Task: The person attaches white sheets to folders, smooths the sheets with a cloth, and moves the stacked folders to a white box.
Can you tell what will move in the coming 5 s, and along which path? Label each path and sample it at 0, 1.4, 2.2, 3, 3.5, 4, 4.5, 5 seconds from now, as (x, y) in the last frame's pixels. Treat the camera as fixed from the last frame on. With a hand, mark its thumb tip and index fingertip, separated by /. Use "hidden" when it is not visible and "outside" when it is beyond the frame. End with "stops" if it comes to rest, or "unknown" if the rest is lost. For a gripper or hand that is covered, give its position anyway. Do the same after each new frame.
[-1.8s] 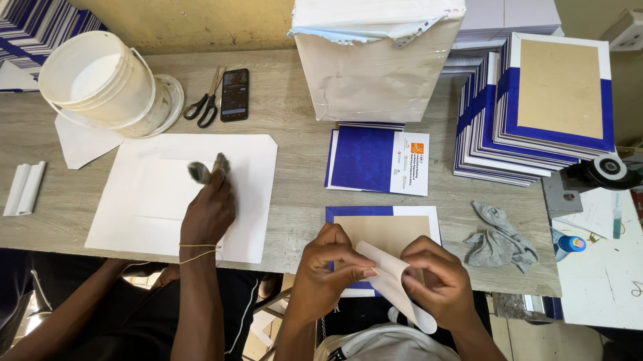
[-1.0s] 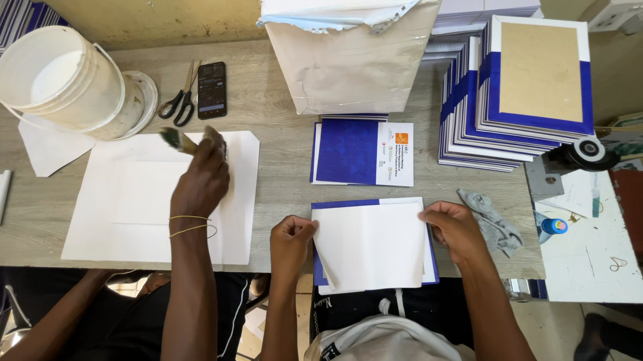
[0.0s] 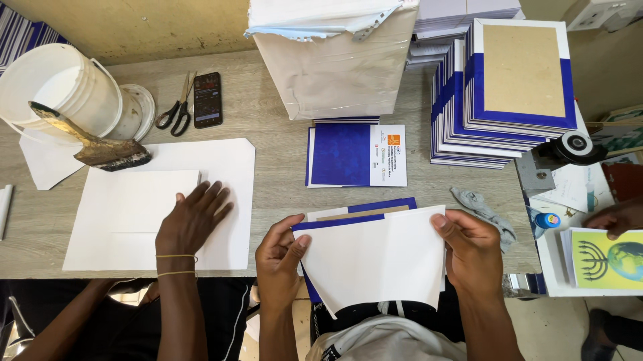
white paper sheet: (372, 259) (388, 280) (390, 268) (349, 236) (372, 210) (371, 216) (359, 218) (365, 235)
blue and white folder: (370, 251) (372, 277) (389, 263) (344, 248) (358, 212) (357, 214) (341, 214) (346, 231)
grey cloth: (484, 213) (484, 213) (484, 213) (484, 213) (484, 213) (484, 213) (433, 206) (276, 182)
left hand: (308, 242)/(304, 221) (309, 260)/(318, 251) (317, 258)/(320, 239) (271, 229)/(278, 245) (318, 247)/(326, 244) (312, 258)/(314, 234) (412, 275)/(390, 230) (419, 284)/(411, 257)
right hand: (436, 222)/(434, 230) (467, 232)/(462, 243) (463, 221)/(456, 234) (415, 250)/(422, 270) (444, 225)/(438, 242) (439, 239)/(433, 247) (457, 219)/(477, 204) (323, 214)/(320, 213)

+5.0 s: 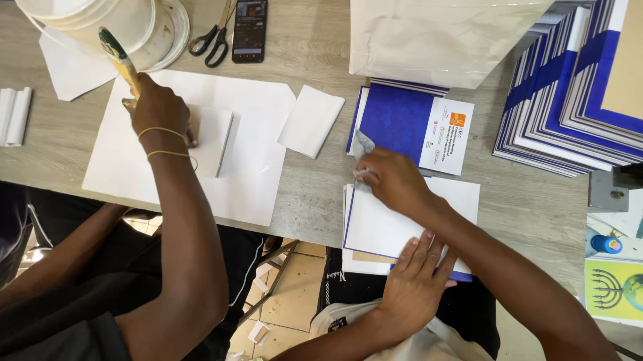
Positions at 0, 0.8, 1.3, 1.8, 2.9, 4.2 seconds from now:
white paper sheet: (407, 221) (413, 212) (409, 225) (412, 216) (440, 227) (425, 221)
blue and white folder: (407, 223) (413, 214) (409, 226) (412, 218) (438, 227) (424, 222)
grey cloth: (363, 160) (345, 257) (364, 186) (468, 234) (582, 210) (557, 217)
left hand: (457, 285)/(455, 256) (448, 278)/(450, 247) (460, 286)/(449, 252) (460, 287)/(431, 243) (393, 213)/(374, 180) (371, 250)/(357, 212)
right hand: (365, 189)/(363, 187) (348, 283)/(338, 257) (370, 183)/(366, 174) (464, 246)/(464, 231) (572, 216)/(571, 204) (504, 255)/(499, 269)

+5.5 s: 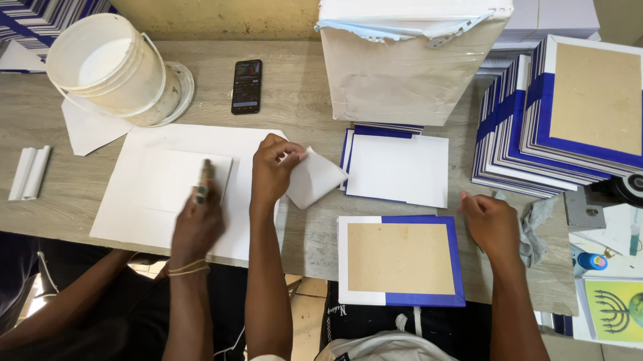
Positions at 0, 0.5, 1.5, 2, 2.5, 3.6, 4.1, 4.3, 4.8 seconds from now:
white paper sheet: (315, 178) (375, 318) (403, 281) (398, 258) (397, 258) (416, 292) (424, 297) (423, 299) (360, 257)
blue and white folder: (400, 260) (400, 260) (400, 260) (400, 260) (419, 266) (488, 329) (477, 343) (476, 345) (394, 282)
left hand: (305, 158)/(305, 158) (385, 290)/(387, 283) (335, 253)/(334, 258) (344, 231)/(344, 230) (361, 240)/(337, 219) (346, 264)/(346, 252) (354, 273)/(357, 253) (354, 274)/(356, 252) (296, 252)/(301, 238)
right hand: (462, 206)/(456, 218) (397, 286)/(396, 281) (476, 267)/(479, 274) (456, 240)/(456, 239) (453, 244)/(467, 222) (502, 262)/(502, 258) (511, 255)/(509, 257) (509, 254)/(505, 256) (461, 155)/(450, 143)

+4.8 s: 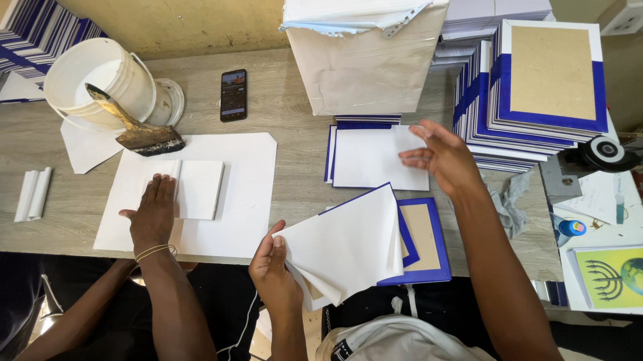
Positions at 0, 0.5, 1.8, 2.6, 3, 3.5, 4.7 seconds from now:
white paper sheet: (344, 244) (342, 240) (394, 232) (397, 240) (398, 241) (381, 247) (388, 241)
blue and white folder: (354, 245) (348, 236) (403, 240) (402, 282) (405, 288) (407, 312) (397, 279)
grey cloth: (510, 204) (510, 204) (510, 204) (510, 204) (510, 204) (510, 204) (435, 246)
left hand: (280, 241)/(286, 229) (277, 237)/(287, 226) (346, 252)/(345, 234) (344, 284)/(341, 260) (340, 278)/(338, 258) (448, 250)/(409, 214) (451, 296)/(421, 255)
right hand: (426, 140)/(420, 131) (409, 124)/(408, 121) (457, 243)/(444, 233) (460, 277)/(455, 251) (456, 279)/(455, 256) (448, 278)/(452, 249) (438, 254)/(447, 255)

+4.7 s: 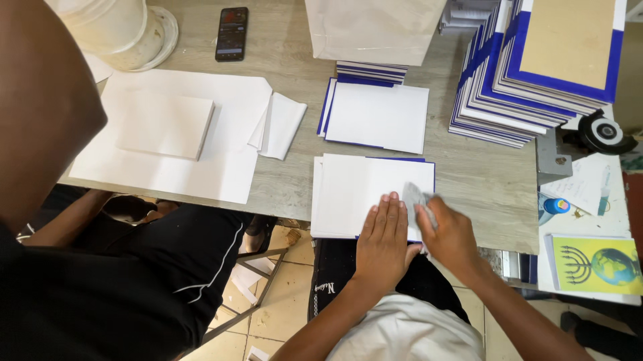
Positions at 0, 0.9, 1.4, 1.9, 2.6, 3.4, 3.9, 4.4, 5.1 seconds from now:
blue and white folder: (376, 196) (375, 193) (378, 189) (371, 193) (375, 197) (379, 104) (372, 118) (383, 115) (378, 121)
grey cloth: (418, 204) (302, 157) (306, 177) (405, 210) (450, 178) (482, 28) stops
small stack of blue and white folders: (370, 112) (370, 112) (370, 112) (370, 112) (370, 112) (370, 112) (363, 97) (383, 111) (379, 120)
left hand: (425, 251)/(402, 210) (415, 241)/(407, 235) (410, 239)/(401, 235) (413, 244)/(404, 226) (418, 245)/(405, 221) (333, 81)/(321, 77) (345, 95)/(344, 97) (346, 98)/(337, 70) (338, 108)/(335, 105)
right hand: (419, 212)/(428, 215) (308, 171)/(324, 180) (312, 193)/(324, 200) (409, 202)/(423, 201) (465, 155)/(470, 165) (410, 116)/(419, 111) (403, 122)/(417, 115) (414, 125)/(433, 90) (417, 134)/(431, 113)

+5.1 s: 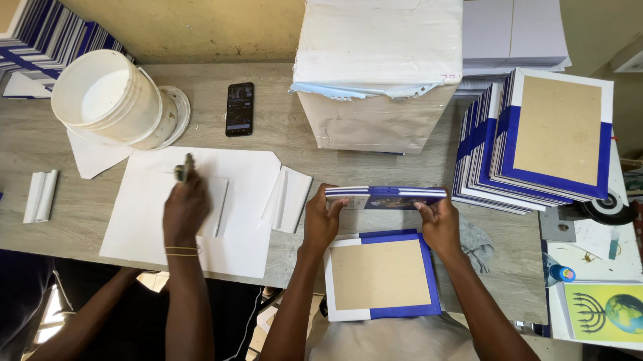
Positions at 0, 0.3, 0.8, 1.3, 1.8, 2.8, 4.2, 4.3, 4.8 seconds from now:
blue and white folder: (386, 203) (372, 202) stops
small stack of blue and white folders: (386, 193) (371, 201) (371, 205) stops
white wrapped box: (379, 72) (379, 72) (379, 72) (378, 72) (348, 54) (301, 63) (275, 67) stops
tall stack of blue and white folders: (374, 152) (374, 152) (374, 152) (374, 152) (374, 152) (374, 152) (379, 91) stops
left hand: (347, 206)/(344, 202) (340, 191)/(333, 187) (340, 196)/(324, 198) (296, 105)/(292, 92) (272, 67)/(273, 59) (222, 114)/(232, 106) (356, 148)/(355, 137) (357, 145)/(354, 132) (364, 141)/(357, 136)
right hand: (424, 210)/(436, 190) (407, 208)/(410, 192) (402, 207)/(412, 206) (444, 119)/(419, 133) (417, 94)/(421, 97) (319, 128)/(333, 103) (427, 125)/(408, 142) (426, 122)/(407, 141) (433, 112)/(407, 134)

